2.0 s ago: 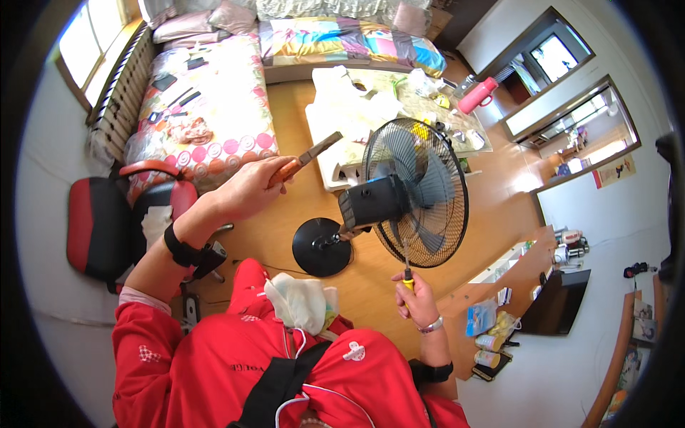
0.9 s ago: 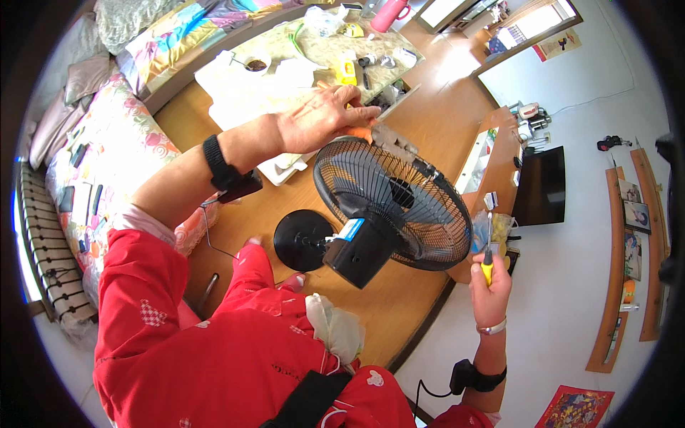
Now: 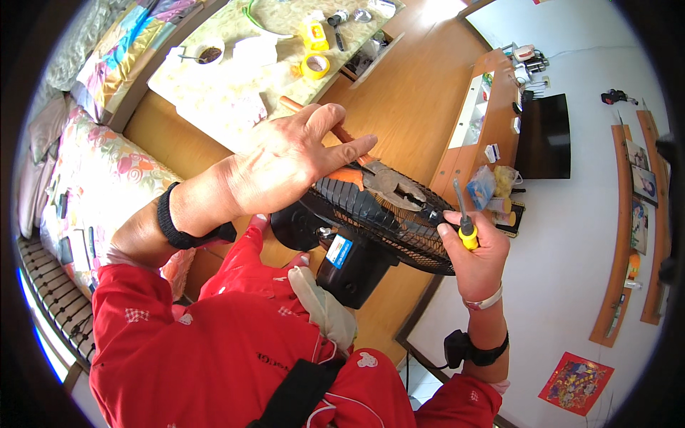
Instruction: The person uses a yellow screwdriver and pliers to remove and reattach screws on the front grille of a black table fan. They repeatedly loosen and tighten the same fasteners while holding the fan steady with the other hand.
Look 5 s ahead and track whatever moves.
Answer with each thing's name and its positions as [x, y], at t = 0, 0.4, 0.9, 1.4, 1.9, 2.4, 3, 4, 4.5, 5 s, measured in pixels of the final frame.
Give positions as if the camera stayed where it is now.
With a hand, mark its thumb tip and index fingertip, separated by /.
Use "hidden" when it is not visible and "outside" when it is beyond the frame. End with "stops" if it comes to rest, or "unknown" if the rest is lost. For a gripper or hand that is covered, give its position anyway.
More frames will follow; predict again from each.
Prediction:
orange-handled pliers: [355, 168] [358, 166] [357, 160] [369, 156] [369, 158] [365, 159] [367, 154] [366, 154] [358, 161] [356, 154]
yellow-handled screwdriver: [467, 224] [460, 222] [452, 220] [449, 221] [448, 222] [454, 220] [471, 266] [469, 254] stops
left hand: [328, 171]/[366, 138] [331, 162]/[371, 135] [330, 156]/[367, 132] [341, 148]/[384, 126] [358, 152]/[377, 129] [348, 157]/[375, 135] [354, 150]/[381, 132] [353, 147]/[382, 132] [350, 167]/[361, 149] [339, 154]/[382, 131]
right hand: [440, 226]/[448, 221] [441, 224]/[449, 222] [438, 223]/[447, 224] [435, 223]/[447, 225] [437, 226]/[445, 218] [439, 236]/[449, 223] [472, 282]/[481, 264] [476, 266]/[483, 250] [470, 268]/[478, 249] [468, 266]/[478, 246]

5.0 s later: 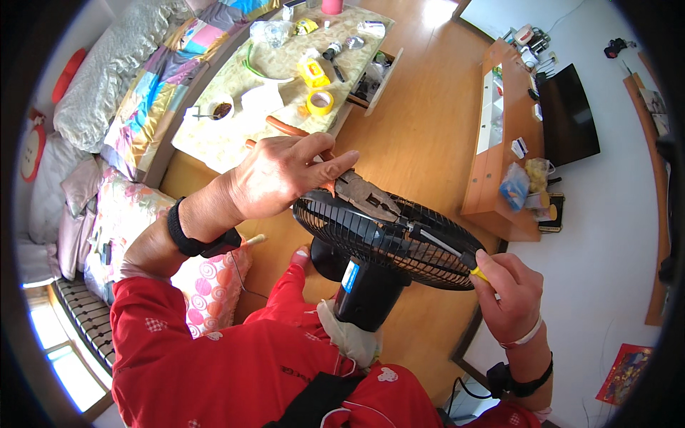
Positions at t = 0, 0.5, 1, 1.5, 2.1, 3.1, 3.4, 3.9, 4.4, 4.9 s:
orange-handled pliers: [332, 181] [331, 186] [331, 189] [326, 195] [330, 193] [333, 194] [337, 198] [326, 196] stops
left hand: [319, 184]/[350, 154] [308, 182]/[352, 154] [314, 188]/[347, 163] [312, 200]/[340, 168] [324, 196]/[343, 172] [324, 198]/[346, 176] [334, 199]/[350, 177] [314, 200]/[338, 178] [315, 198]/[334, 172] [315, 198]/[344, 170]

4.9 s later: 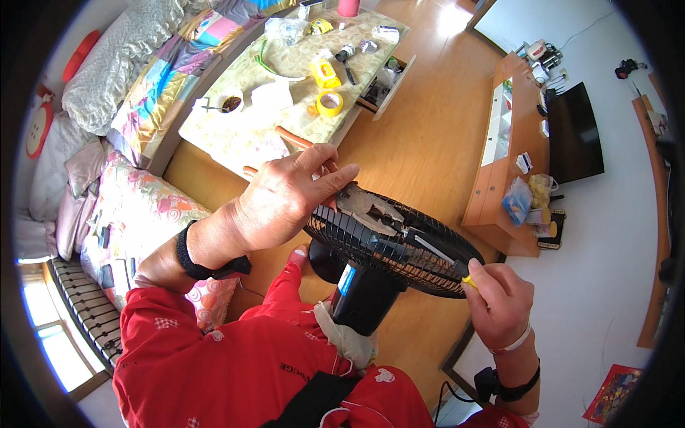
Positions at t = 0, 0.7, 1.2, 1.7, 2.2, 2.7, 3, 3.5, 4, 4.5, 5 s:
orange-handled pliers: [333, 195] [328, 196] [323, 196] [325, 197] [332, 196] [327, 201] [323, 202] [321, 201] stops
left hand: [320, 197]/[351, 171] [318, 198]/[344, 174] [313, 198]/[339, 174] [318, 198]/[331, 181] [325, 196]/[326, 187] [319, 198]/[328, 182] [316, 199]/[327, 182] [314, 193]/[330, 179] [311, 194]/[331, 175] [318, 193]/[322, 182] [313, 191]/[321, 177]

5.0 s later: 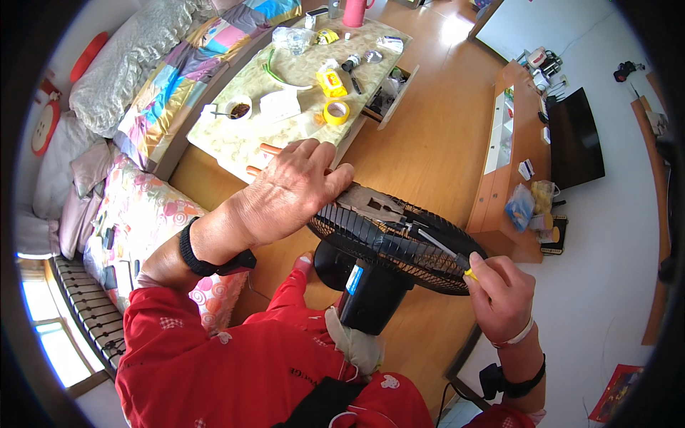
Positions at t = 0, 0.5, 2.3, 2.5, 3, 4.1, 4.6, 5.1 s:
orange-handled pliers: [334, 195] [332, 193] [360, 320] [354, 322] [368, 317] [325, 264] [317, 271] [455, 379]
yellow-handled screwdriver: [462, 262] [465, 263] [430, 326] [400, 326] [410, 321] [374, 274] [374, 289] [490, 375]
left hand: [327, 190]/[335, 176] [326, 192]/[346, 165] [365, 329]/[395, 305] [364, 335]/[391, 314] [358, 369]/[397, 325] [322, 304]/[349, 250] [313, 307]/[347, 261] [440, 404]/[463, 388]
right hand: [470, 273]/[472, 256] [471, 275]/[474, 256] [395, 326]/[398, 309] [374, 340]/[368, 320] [386, 340]/[377, 339] [340, 285]/[339, 266] [341, 312]/[334, 271] [463, 376]/[465, 366]

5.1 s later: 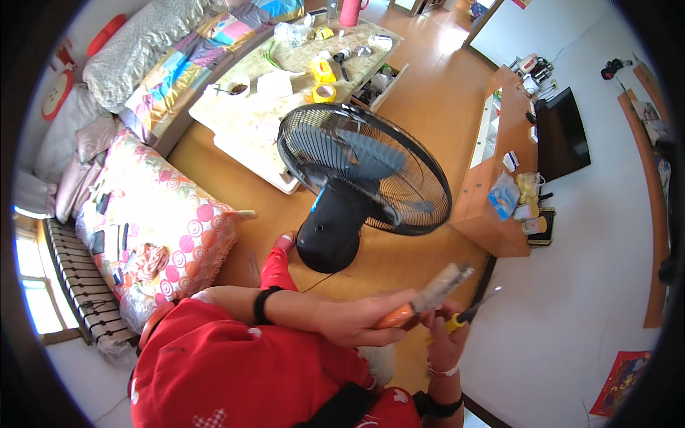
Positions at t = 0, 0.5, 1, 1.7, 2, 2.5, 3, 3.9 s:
orange-handled pliers: [417, 304] [473, 347] [515, 231] [501, 140] [464, 113] [366, 54] [321, 77] [290, 116]
yellow-handled screwdriver: [466, 317] [480, 347] [503, 224] [471, 177] [452, 152] [412, 108] [437, 140] [402, 150]
left hand: [401, 338]/[429, 318] [462, 364]/[481, 353] [511, 254]/[519, 243] [510, 157]/[506, 144] [477, 127]/[465, 117] [409, 110]/[407, 98] [440, 137]/[421, 135] [411, 148]/[393, 150]
right hand: [433, 317]/[434, 303] [473, 351]/[492, 331] [515, 254]/[514, 232] [508, 156]/[500, 158] [491, 133]/[470, 142] [408, 62]/[372, 74] [346, 61]/[327, 90] [293, 112]/[279, 125]

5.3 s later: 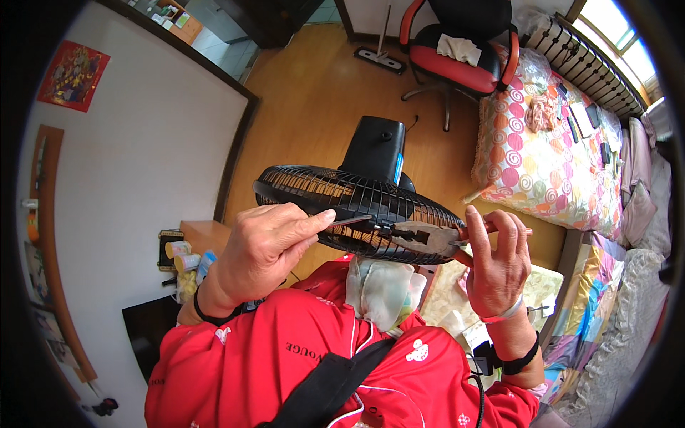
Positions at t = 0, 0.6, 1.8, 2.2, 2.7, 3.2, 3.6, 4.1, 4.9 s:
left hand: [310, 235]/[333, 212] [311, 238]/[331, 212] [315, 238]/[336, 211] [315, 238]/[334, 210] [309, 240]/[332, 210] [316, 247]/[330, 209] [310, 238]/[333, 207] [316, 250]/[334, 211] [315, 250]/[333, 211]

